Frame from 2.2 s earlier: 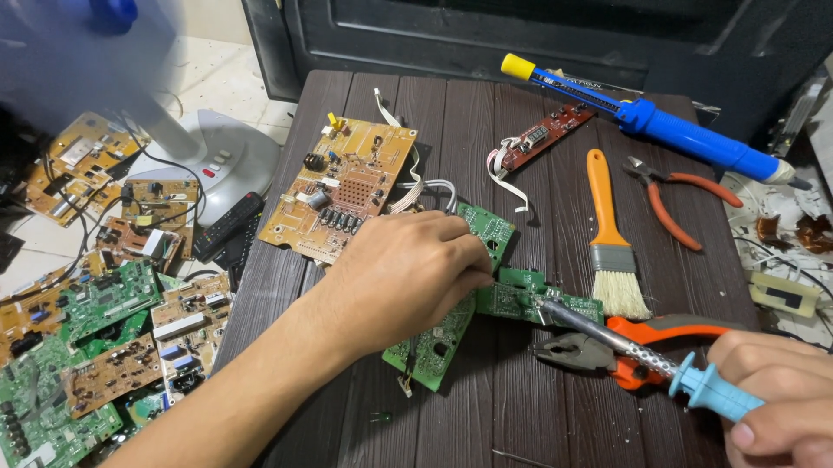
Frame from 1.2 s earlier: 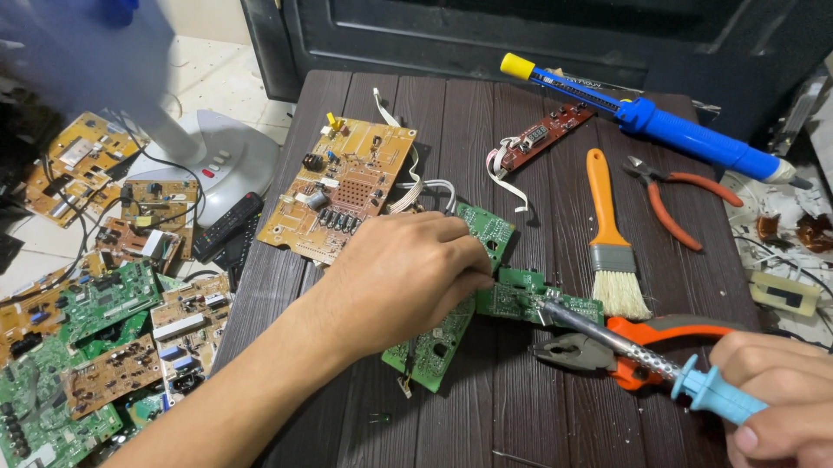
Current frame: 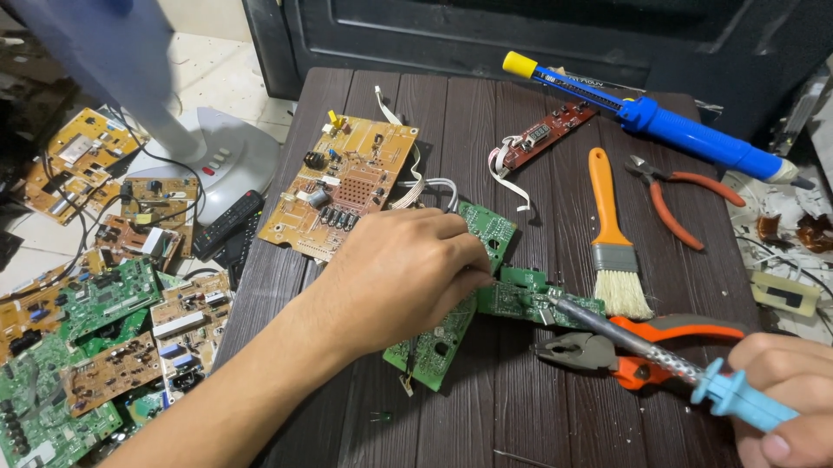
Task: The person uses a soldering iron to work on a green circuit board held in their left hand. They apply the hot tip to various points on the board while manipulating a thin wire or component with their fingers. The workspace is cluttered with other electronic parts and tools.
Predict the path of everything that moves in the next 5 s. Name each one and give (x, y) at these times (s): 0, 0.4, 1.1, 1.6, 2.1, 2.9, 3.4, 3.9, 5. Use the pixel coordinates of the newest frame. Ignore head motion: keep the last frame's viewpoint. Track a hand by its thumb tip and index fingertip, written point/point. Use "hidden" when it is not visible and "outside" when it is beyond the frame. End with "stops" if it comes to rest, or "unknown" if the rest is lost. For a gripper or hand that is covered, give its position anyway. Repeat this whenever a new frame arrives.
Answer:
light blue soldering iron: (713, 385) (727, 388) (700, 383) (694, 380) (691, 380) (693, 378) (730, 391) (746, 381) (740, 388)
thin solder wire: (513, 286) (495, 290) (514, 295) (513, 292) (514, 293) (513, 292) (509, 289) (532, 302) (534, 300)
left hand: (486, 276)/(468, 272) (482, 293)/(466, 289) (489, 291)/(473, 294) (491, 294)/(472, 292) (488, 291)/(473, 291) (491, 293)/(474, 291) (482, 289)/(470, 291) (513, 309)/(496, 310) (518, 304)/(502, 302)
right hand: (733, 427)/(772, 443) (748, 424)/(785, 447) (827, 455)/(745, 442) (824, 453)/(742, 444) (819, 449)/(740, 442) (818, 447)/(743, 445) (756, 414)/(791, 456) outside/(797, 435) outside/(778, 446)

